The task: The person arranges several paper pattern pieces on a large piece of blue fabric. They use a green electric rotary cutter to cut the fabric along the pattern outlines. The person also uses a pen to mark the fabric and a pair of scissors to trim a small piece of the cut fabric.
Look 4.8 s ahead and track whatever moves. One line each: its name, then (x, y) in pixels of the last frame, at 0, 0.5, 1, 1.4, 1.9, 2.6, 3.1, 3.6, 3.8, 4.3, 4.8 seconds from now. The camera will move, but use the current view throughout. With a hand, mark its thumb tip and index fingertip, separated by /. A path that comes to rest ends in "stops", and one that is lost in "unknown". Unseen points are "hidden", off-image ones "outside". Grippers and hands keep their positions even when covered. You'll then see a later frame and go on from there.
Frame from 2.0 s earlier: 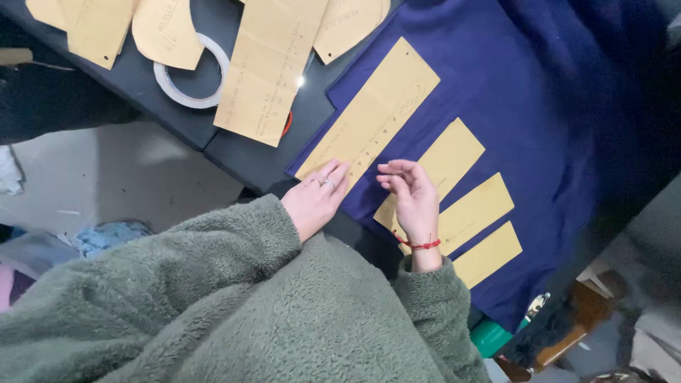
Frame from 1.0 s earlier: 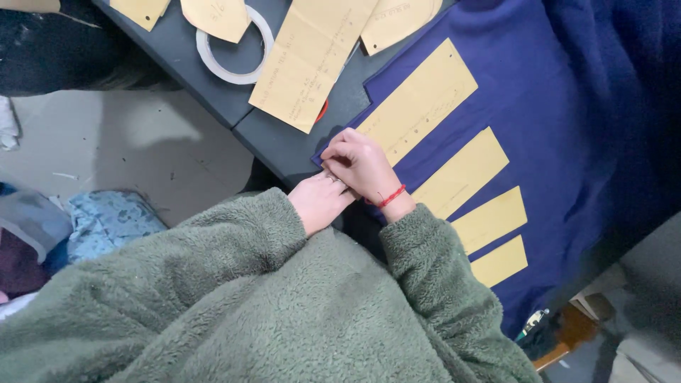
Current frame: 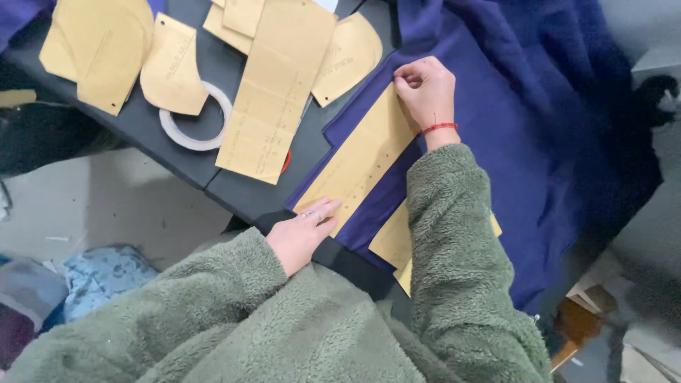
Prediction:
medium paper pattern with a dark spot: (495, 226) (495, 226) (495, 226) (495, 226) (495, 226) (495, 226) (495, 226) (495, 226) (495, 226) (517, 299) (543, 337)
medium paper pattern with a diagonal crease: (396, 236) (396, 236) (396, 236) (396, 236) (396, 236) (396, 236) (396, 236) (396, 236) (396, 236) (499, 279) (526, 286)
smallest rectangular paper pattern: (482, 283) (482, 283) (482, 283) (482, 283) (482, 283) (482, 283) (482, 283) (482, 283) (482, 283) (475, 309) (487, 330)
left hand: (315, 234)/(334, 219) (375, 160)/(406, 119) (382, 147)/(411, 122) (377, 155)/(411, 121) (338, 219)/(376, 176) (382, 228)/(399, 210) (372, 249)/(382, 229) (397, 251)/(401, 220) (392, 245)/(396, 214) (412, 276)/(428, 252) (280, 131)/(264, 91)
right hand: (398, 78)/(398, 74) (407, 92)/(409, 88) (436, 129)/(436, 127) (398, 165)/(399, 168) (381, 187)/(382, 191) (426, 247)/(427, 244) (461, 311)/(458, 307) (462, 308)/(461, 304) (470, 319)/(469, 316) (457, 301)/(457, 298) (411, 247)/(411, 245)

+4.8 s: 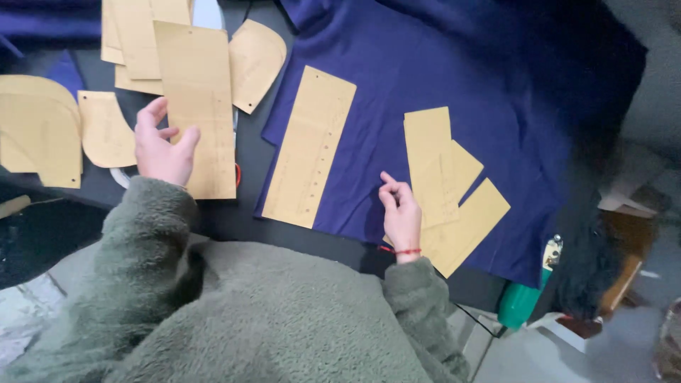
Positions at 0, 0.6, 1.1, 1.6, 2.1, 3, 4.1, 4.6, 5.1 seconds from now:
long creased paper pattern: (199, 109) (358, 135) (360, 162) (364, 160) (368, 160) (364, 177) stops
left hand: (194, 131)/(163, 102) (333, 147)/(330, 140) (310, 164)/(323, 155) (325, 190)/(342, 153) (335, 191)/(357, 164) (354, 203)/(371, 141) (352, 171)/(366, 132) (347, 201)/(367, 131) (345, 199)/(364, 130)
right hand: (384, 192)/(384, 190) (369, 199)/(369, 197) (366, 189)/(365, 187) (364, 190)/(363, 188) (386, 188)/(388, 186) (413, 112)/(415, 110) (363, 103)/(364, 100) (394, 119)/(395, 117) (393, 125)/(393, 127)

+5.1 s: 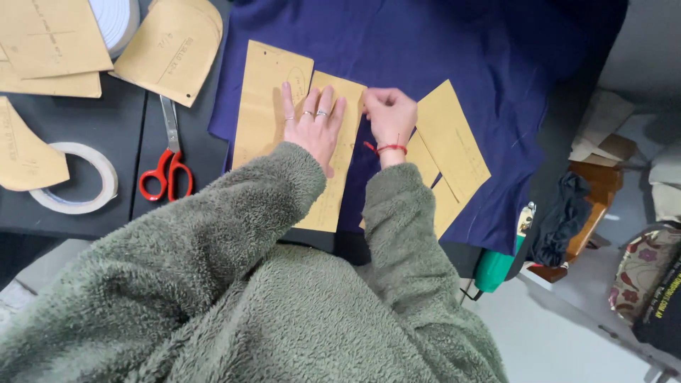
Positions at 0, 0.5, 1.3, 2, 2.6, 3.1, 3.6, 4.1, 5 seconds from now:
medium paper pattern with a dark spot: (421, 162) (421, 162) (421, 162) (424, 219) (389, 184) (394, 185) (418, 191) (432, 188) (432, 188)
left hand: (324, 176)/(337, 97) (320, 180)/(334, 142) (311, 210)/(334, 155) (372, 216)/(380, 206) (323, 187)/(326, 176) (326, 199)/(339, 189) (352, 221)/(376, 188) (370, 211)/(391, 165) (367, 198)/(394, 152)
right hand: (369, 88)/(370, 91) (346, 164)/(348, 166) (374, 227)/(376, 221) (405, 227)/(400, 222) (384, 196)/(385, 195) (385, 197)/(386, 195) (387, 197)/(387, 196) (409, 160)/(409, 156) (383, 102)/(385, 101)

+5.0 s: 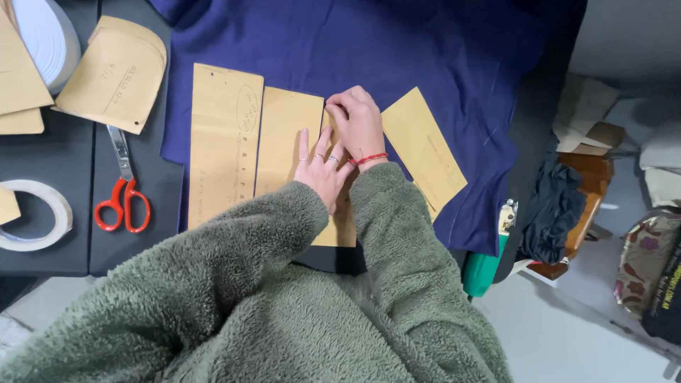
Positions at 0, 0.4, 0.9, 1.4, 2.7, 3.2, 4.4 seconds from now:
medium paper pattern with a diagonal crease: (425, 149) (425, 149) (425, 149) (425, 149) (377, 168) (410, 168) (363, 192)
smallest rectangular paper pattern: (432, 211) (432, 211) (432, 211) (432, 211) (384, 250) (335, 212) (238, 154)
left hand: (332, 205)/(354, 155) (332, 217)/(357, 152) (328, 219)/(353, 152) (327, 216)/(349, 147) (371, 224)/(364, 218) (314, 201)/(315, 196) (338, 224)/(348, 191)
right hand: (331, 106)/(333, 104) (377, 113)/(378, 111) (367, 148)/(368, 149) (351, 248)/(353, 248) (412, 190)/(410, 184) (424, 196)/(421, 192) (373, 222)/(374, 219)

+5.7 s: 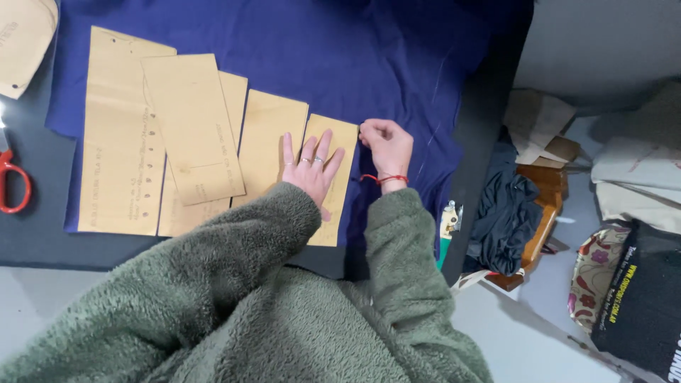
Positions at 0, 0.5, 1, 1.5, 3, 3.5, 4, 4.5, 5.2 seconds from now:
smallest rectangular paper pattern: (194, 129) (194, 129) (194, 129) (194, 129) (366, 179) (370, 187) (365, 185) (351, 184) (351, 184)
left hand: (325, 222)/(338, 146) (324, 221)/(340, 143) (313, 177)/(341, 136) (319, 222)/(331, 144) (342, 219)/(361, 211) (335, 212)/(352, 206) (349, 227)/(368, 188) (351, 238)/(373, 179) (342, 239)/(367, 180)
right hand: (364, 125)/(365, 123) (348, 173)/(347, 172) (337, 244)/(336, 243) (395, 182)/(393, 173) (384, 213)/(380, 206) (379, 206)/(381, 200) (376, 203)/(377, 198) (386, 170)/(390, 165) (374, 131)/(376, 125)

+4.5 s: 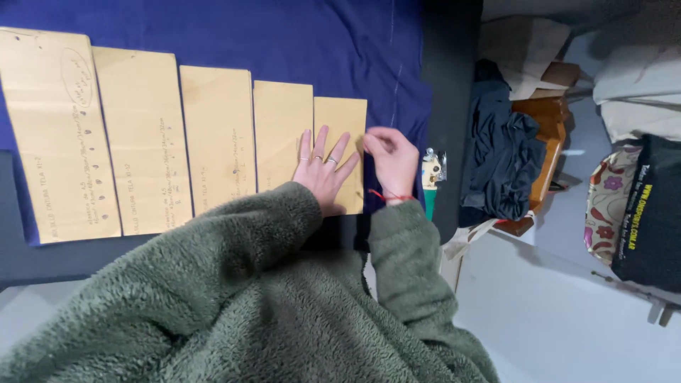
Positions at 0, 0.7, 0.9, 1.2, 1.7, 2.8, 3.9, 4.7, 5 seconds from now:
longest paper pattern with a row of dots: (62, 136) (62, 136) (62, 136) (62, 136) (62, 136) (101, 157) (91, 151) (176, 157) (177, 155)
long creased paper pattern: (144, 140) (144, 140) (144, 140) (144, 140) (144, 140) (144, 140) (144, 140) (213, 164) hidden
medium paper pattern with a diagonal crease: (281, 138) (281, 138) (281, 138) (281, 138) (281, 138) (281, 138) (226, 168) hidden hidden
smallest rectangular paper pattern: (340, 155) (340, 155) (340, 155) (340, 155) (340, 155) (354, 170) (265, 149) (248, 160) (250, 158)
left hand: (344, 212)/(357, 149) (335, 215)/(350, 150) (333, 210)/(348, 147) (336, 192)/(345, 118) (334, 193)/(344, 112) (103, 211)/(76, 199) (96, 196)/(70, 178) (165, 183)/(147, 175) (175, 181)/(139, 153)
right hand: (368, 137)/(372, 131) (350, 98)/(351, 91) (366, 95)/(367, 92) (360, 105)/(363, 104) (356, 186)/(359, 183) (369, 177)/(382, 163) (264, 174)/(275, 139) (261, 165)/(276, 140) (245, 165)/(248, 143)

